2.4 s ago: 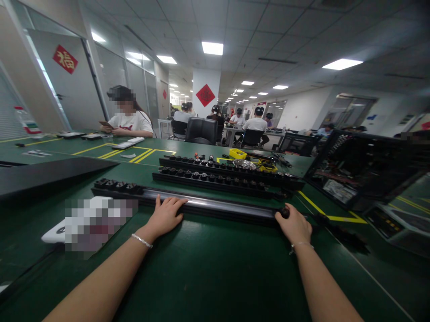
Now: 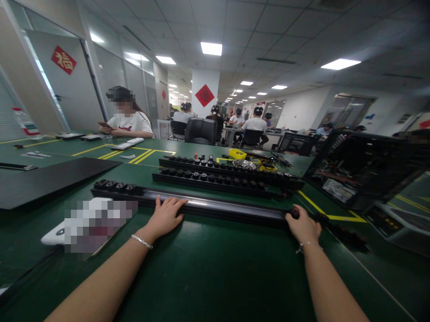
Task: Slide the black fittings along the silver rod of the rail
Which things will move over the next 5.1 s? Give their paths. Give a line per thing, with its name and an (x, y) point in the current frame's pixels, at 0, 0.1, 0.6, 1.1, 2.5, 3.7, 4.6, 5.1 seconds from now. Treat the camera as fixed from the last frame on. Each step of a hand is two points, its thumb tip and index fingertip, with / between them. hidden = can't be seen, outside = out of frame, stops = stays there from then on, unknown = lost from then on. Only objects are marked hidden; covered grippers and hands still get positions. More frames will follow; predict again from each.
black fitting: (295, 213) (295, 213) (298, 213) (299, 214) (304, 214) (309, 216) (312, 216) (314, 217)
right hand: (288, 213)/(293, 207) (289, 213)/(293, 207) (290, 213)/(294, 208) (290, 213)/(300, 209) (297, 214)/(304, 208) (300, 214)/(306, 209) (303, 215)/(308, 211) (305, 215)/(312, 211)

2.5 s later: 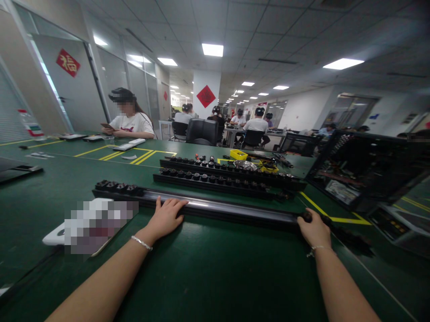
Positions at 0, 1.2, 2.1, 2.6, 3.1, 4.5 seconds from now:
black fitting: (306, 216) (311, 218) (314, 218) (317, 219) (319, 220) (324, 222)
right hand: (299, 216)/(306, 210) (302, 216)/(308, 211) (305, 217)/(310, 213) (307, 217)/(314, 213) (309, 217)/(316, 215) (317, 218)/(323, 220)

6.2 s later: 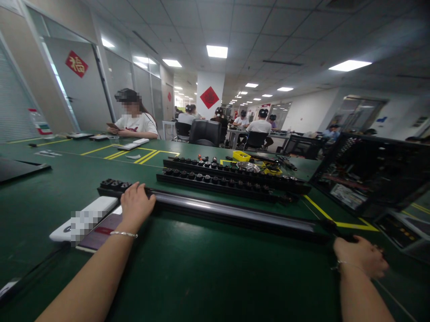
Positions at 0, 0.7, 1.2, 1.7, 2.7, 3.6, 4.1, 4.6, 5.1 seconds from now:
left hand: (153, 195)/(145, 184) (149, 195)/(141, 186) (149, 195)/(143, 191) (149, 195)/(143, 192) (150, 195)/(146, 194) (152, 195)/(148, 195) (152, 196)/(150, 196) stops

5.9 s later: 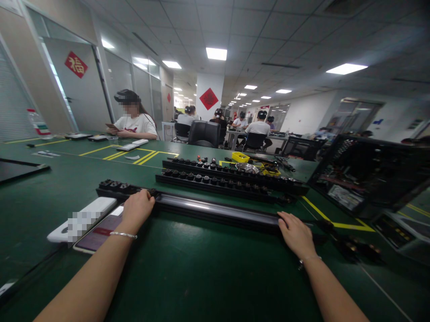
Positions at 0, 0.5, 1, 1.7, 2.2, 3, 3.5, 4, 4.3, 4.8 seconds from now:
black fitting: (153, 193) (154, 193) (155, 193) (156, 194) (156, 194) (158, 194) (160, 195) (162, 195) stops

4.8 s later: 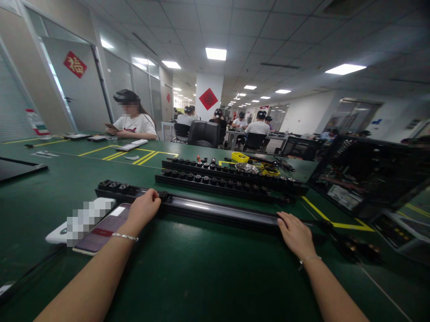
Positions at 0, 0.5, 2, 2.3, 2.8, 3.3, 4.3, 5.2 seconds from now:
black fitting: (163, 196) (164, 196) (168, 197) (169, 197) (170, 197) (172, 199) (174, 199) (176, 199)
left hand: (157, 199)/(157, 199) (158, 199)/(158, 199) (164, 201)/(164, 197) (164, 200)/(164, 197) (165, 201)/(166, 198) (167, 202)/(168, 198) (168, 204)/(170, 198) (169, 208)/(171, 193)

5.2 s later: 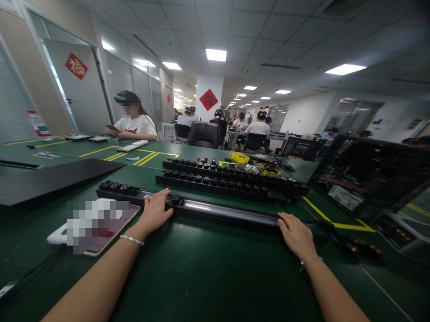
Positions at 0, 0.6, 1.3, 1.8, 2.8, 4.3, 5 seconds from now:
black fitting: (176, 199) (177, 200) (178, 200) (180, 201) (183, 201) stops
left hand: (170, 208)/(171, 193) (171, 211)/(175, 197) (173, 212)/(175, 198) (173, 211)/(176, 198) (175, 213)/(178, 199) (176, 213)/(179, 199) (178, 215)/(182, 200)

